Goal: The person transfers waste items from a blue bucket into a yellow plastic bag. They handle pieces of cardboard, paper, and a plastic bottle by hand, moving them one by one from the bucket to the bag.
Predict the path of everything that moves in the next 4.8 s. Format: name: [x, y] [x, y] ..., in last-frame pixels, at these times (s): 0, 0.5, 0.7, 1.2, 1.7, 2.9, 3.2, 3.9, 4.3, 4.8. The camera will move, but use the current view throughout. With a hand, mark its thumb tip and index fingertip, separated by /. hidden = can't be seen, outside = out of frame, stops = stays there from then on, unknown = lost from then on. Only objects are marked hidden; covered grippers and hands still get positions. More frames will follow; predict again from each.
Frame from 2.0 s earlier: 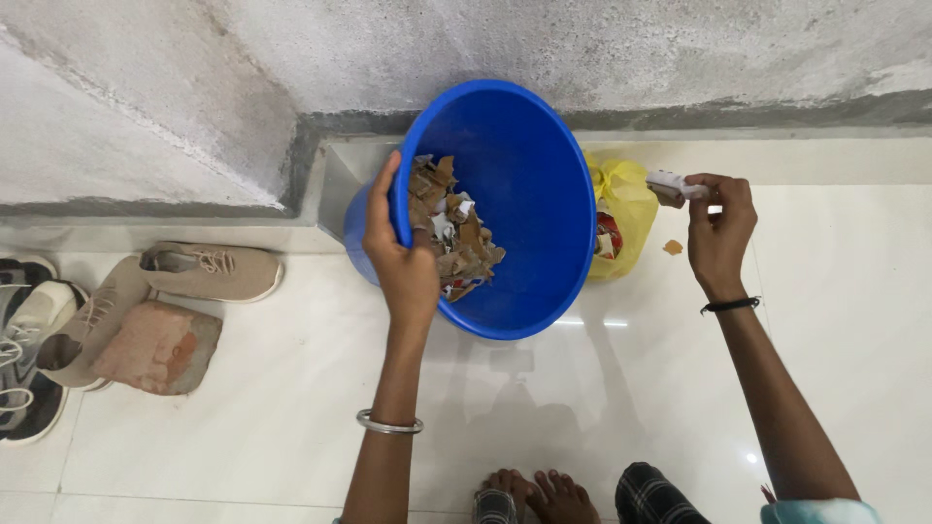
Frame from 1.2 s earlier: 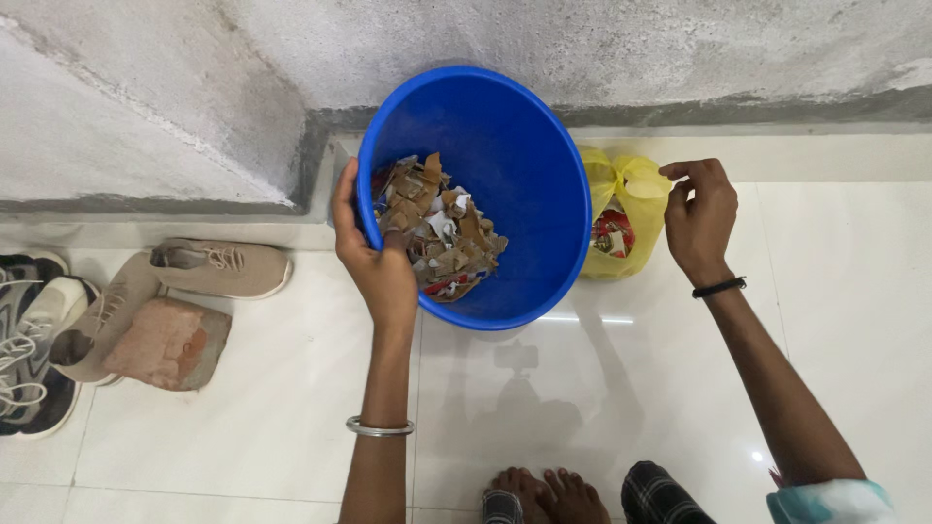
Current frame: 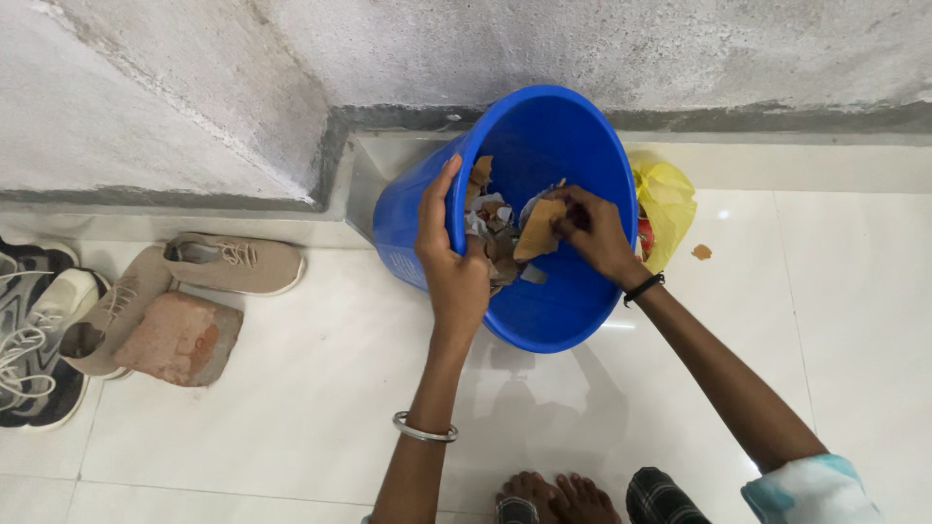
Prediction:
blue plastic bucket: [527, 220] [528, 207] [522, 199] [522, 199] [532, 211] [527, 211] [530, 208] [532, 205] [530, 208] [532, 223]
flat brown cardboard piece: [539, 230] [640, 216] [675, 230] hidden hidden hidden hidden hidden hidden hidden
red and white barcode scrap: hidden hidden hidden hidden hidden [584, 226] [691, 218] [646, 229] hidden hidden
left hand: [471, 237]/[457, 160] [450, 218]/[432, 146] [444, 216]/[411, 148] [444, 215]/[408, 154] [455, 223]/[439, 153] [457, 232]/[439, 157] [446, 230]/[426, 156] [449, 229]/[424, 159] [450, 235]/[428, 160] [457, 245]/[438, 173]
right hand: [554, 221]/[552, 198] [671, 210]/[676, 211] [695, 225]/[706, 232] [639, 240]/[651, 238] [584, 216]/[581, 214] [601, 213]/[601, 196] [712, 208]/[710, 210] [650, 225]/[664, 207] [652, 213]/[646, 210] [498, 277]/[483, 247]

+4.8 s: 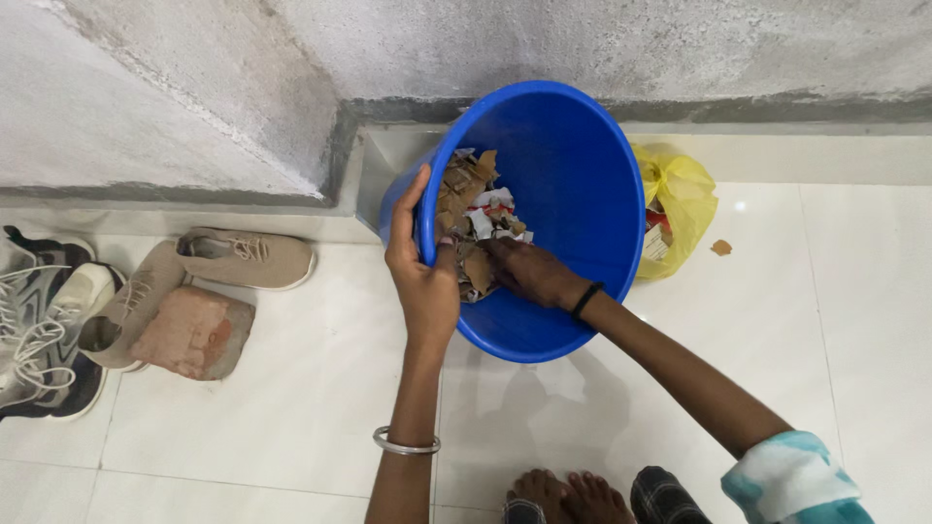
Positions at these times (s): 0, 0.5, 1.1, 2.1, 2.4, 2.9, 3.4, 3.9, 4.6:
blue plastic bucket: [526, 221] [526, 230] [526, 205] [540, 255] [535, 248] [531, 247] [525, 235] [524, 234] [537, 254]
torn brown cardboard scrap: hidden hidden [667, 209] [663, 187] stops
shiny blue and silver carton scrap: hidden hidden hidden hidden hidden [497, 220] [674, 217] hidden hidden
left hand: [449, 244]/[428, 170] [461, 244]/[451, 171] [450, 247]/[425, 165] [461, 264]/[449, 170] [447, 253]/[435, 164] [442, 257]/[426, 162] [429, 261]/[403, 172] [433, 258]/[406, 168] [462, 256]/[449, 174]
right hand: [498, 274]/[483, 244] [486, 292]/[489, 278] [677, 223]/[680, 217] [474, 254]/[463, 210] [462, 275]/[446, 233] [518, 228]/[520, 224] [692, 225]/[695, 212] [684, 206]/[680, 197] [486, 277]/[475, 259]

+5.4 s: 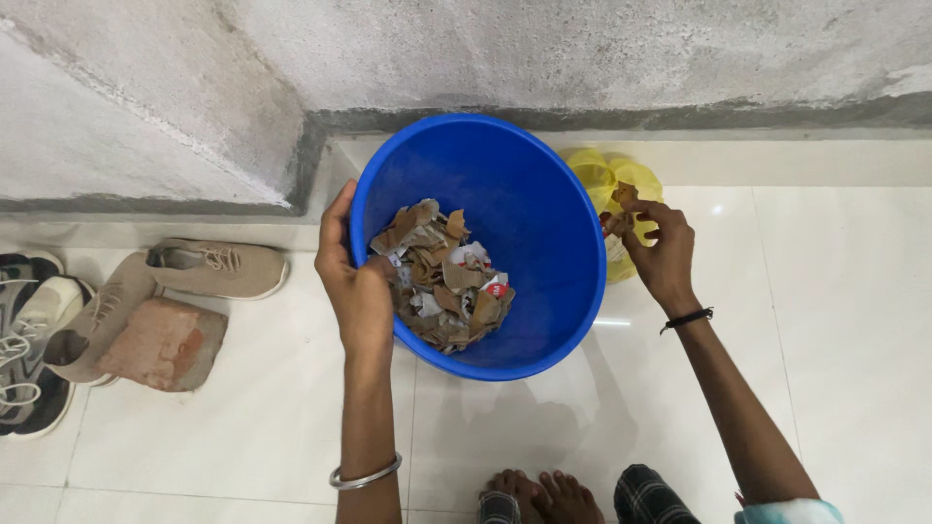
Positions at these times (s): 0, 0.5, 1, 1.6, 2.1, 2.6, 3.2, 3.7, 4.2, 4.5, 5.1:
blue plastic bucket: [478, 246] [492, 255] [492, 265] [483, 255] [483, 250] [488, 257] [493, 266] [494, 258] [484, 251] [490, 253] [497, 255]
white cardboard scrap with red letters: hidden hidden hidden [605, 210] [612, 235] hidden hidden hidden hidden hidden hidden
green and white carton scrap: hidden hidden hidden hidden hidden hidden hidden [537, 238] [628, 234] hidden hidden
left hand: [384, 272]/[359, 183] [405, 268]/[388, 179] [415, 270]/[405, 183] [390, 271]/[370, 181] [388, 271]/[365, 180] [399, 272]/[379, 179] [414, 270]/[406, 185] [407, 269]/[393, 180] [387, 268]/[369, 178] [399, 268]/[382, 176] [407, 266]/[390, 175]
right hand: [624, 227]/[629, 201] [533, 243]/[522, 231] [457, 281]/[450, 269] [642, 212]/[626, 213] [625, 243]/[621, 229] [560, 239]/[549, 230] [487, 266]/[482, 260] [579, 233]/[573, 229] [658, 229]/[657, 226] [616, 222]/[611, 221] [653, 220]/[656, 212]

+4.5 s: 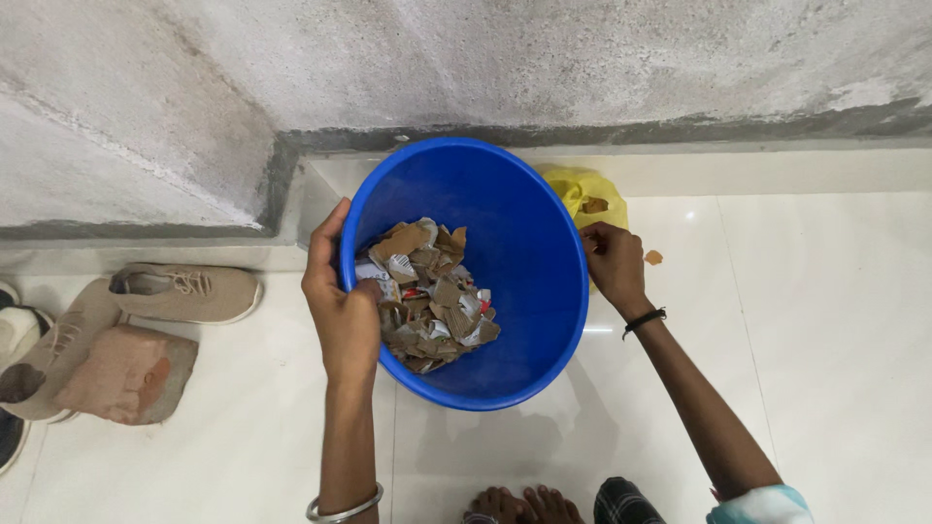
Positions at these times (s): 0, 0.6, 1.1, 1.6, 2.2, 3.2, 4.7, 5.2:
blue plastic bucket: [463, 274] [470, 275] [463, 275] [464, 292] [468, 282] [440, 269] [464, 283] [473, 286]
crumpled white printed scrap: hidden hidden hidden hidden [490, 273] [587, 244] hidden hidden
white carton piece with red triangle logo: hidden hidden hidden hidden hidden hidden [480, 264] [516, 281]
left hand: [372, 292]/[352, 202] [381, 290]/[361, 201] [374, 290]/[352, 201] [382, 299]/[374, 210] [381, 295]/[372, 207] [340, 300]/[310, 212] [388, 292]/[369, 203] [402, 289]/[390, 207]
right hand: [587, 237]/[582, 237] [622, 234]/[624, 226] [620, 231]/[611, 221] [409, 288]/[396, 236] [508, 284]/[493, 260] [603, 250]/[605, 238] [499, 260]/[486, 262] [519, 294]/[510, 276]

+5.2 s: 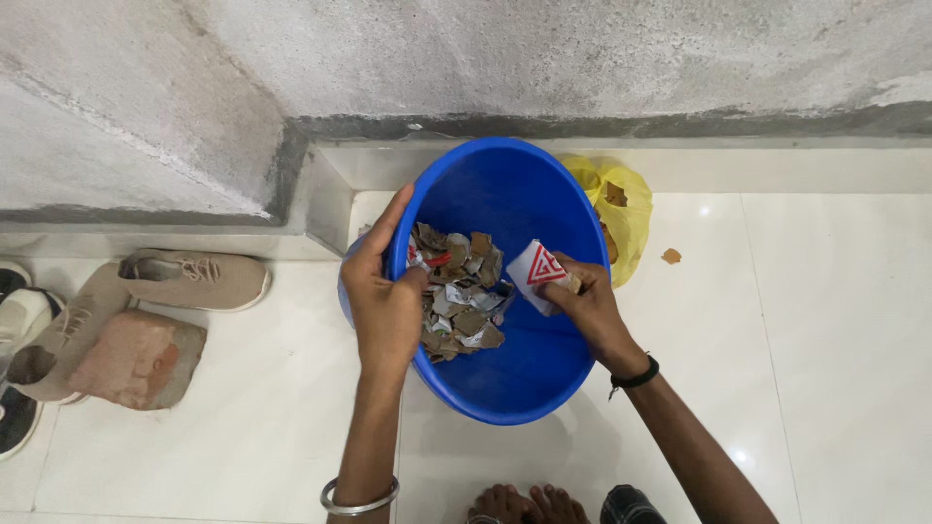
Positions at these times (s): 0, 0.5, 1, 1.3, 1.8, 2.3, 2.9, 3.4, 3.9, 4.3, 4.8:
blue plastic bucket: [497, 281] [494, 287] [500, 287] [499, 289] [466, 278] [467, 279] stops
white carton piece with red triangle logo: [537, 274] [536, 291] [545, 304] [553, 304] [671, 265] [596, 230] hidden hidden hidden hidden hidden
brown cardboard scrap with white printed side: hidden hidden hidden hidden hidden hidden hidden hidden [455, 257] [540, 238] [651, 175]
left hand: [421, 283]/[409, 194] [427, 275]/[424, 186] [440, 271]/[434, 185] [434, 275]/[431, 186] [367, 287]/[346, 191] [365, 291]/[351, 196] [378, 289]/[363, 197] [377, 288]/[371, 195] [376, 286]/[366, 189] stops
right hand: [541, 288]/[531, 268] [549, 305]/[525, 296] [530, 310]/[536, 286] [545, 296]/[537, 270] [698, 238]/[674, 242] [608, 233]/[621, 202] [504, 279]/[492, 266] [401, 277]/[381, 242] [461, 247]/[463, 249] [560, 215]/[548, 224] [665, 172]/[667, 164]

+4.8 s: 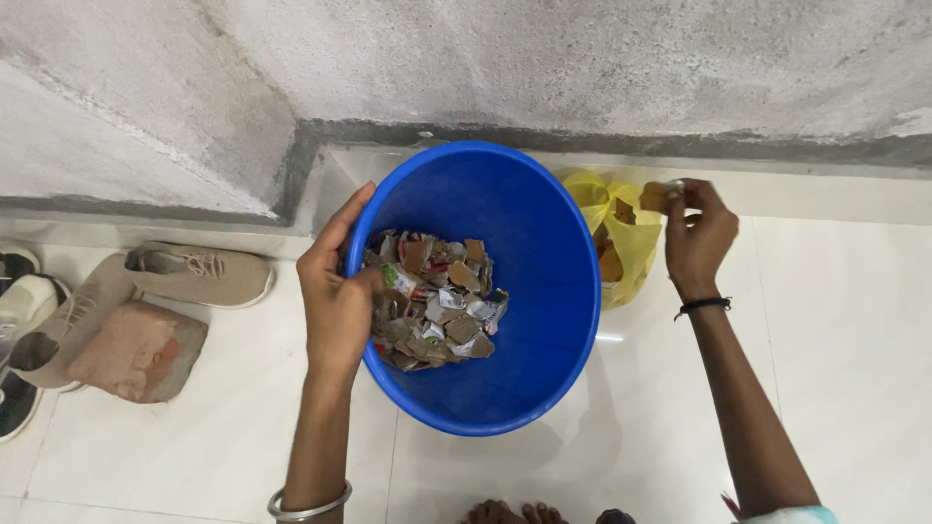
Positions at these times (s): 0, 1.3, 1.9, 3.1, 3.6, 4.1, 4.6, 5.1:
yellow plastic bag: [616, 233] [621, 229] [631, 249] [636, 226] stops
small white printed paper scrap: hidden hidden hidden hidden hidden hidden [486, 272] [638, 254]
left hand: [373, 284]/[371, 187] [374, 289]/[373, 190] [376, 291]/[375, 194] [383, 284]/[384, 188] [389, 282]/[390, 183] [401, 273]/[401, 193] [397, 263]/[382, 179] [389, 266]/[384, 178]
right hand: [673, 194]/[676, 186] [646, 187]/[669, 163] [646, 209]/[650, 171] [598, 291]/[616, 234] [665, 256]/[647, 233] [460, 291]/[460, 261] [505, 274]/[489, 252] [653, 262]/[649, 246]

